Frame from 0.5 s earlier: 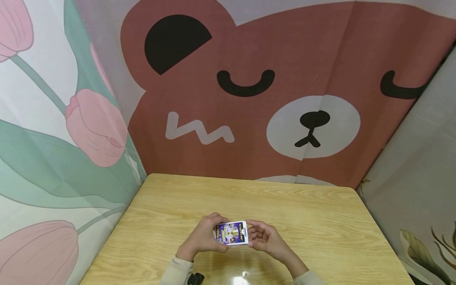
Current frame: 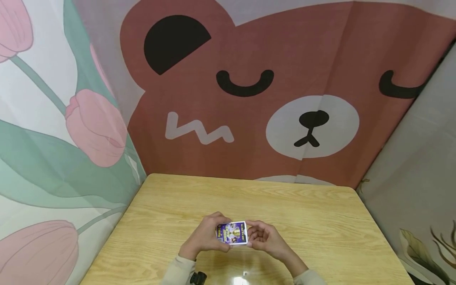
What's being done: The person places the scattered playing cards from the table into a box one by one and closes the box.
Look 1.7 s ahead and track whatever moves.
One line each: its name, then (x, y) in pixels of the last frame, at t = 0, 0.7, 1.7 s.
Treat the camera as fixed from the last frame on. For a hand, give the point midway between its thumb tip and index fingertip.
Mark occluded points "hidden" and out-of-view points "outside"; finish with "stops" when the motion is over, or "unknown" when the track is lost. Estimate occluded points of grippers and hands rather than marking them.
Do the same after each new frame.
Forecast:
purple playing card box: (232, 234) (234, 238) (238, 250)
left hand: (234, 237) (235, 242) (237, 254)
right hand: (249, 234) (252, 238) (264, 247)

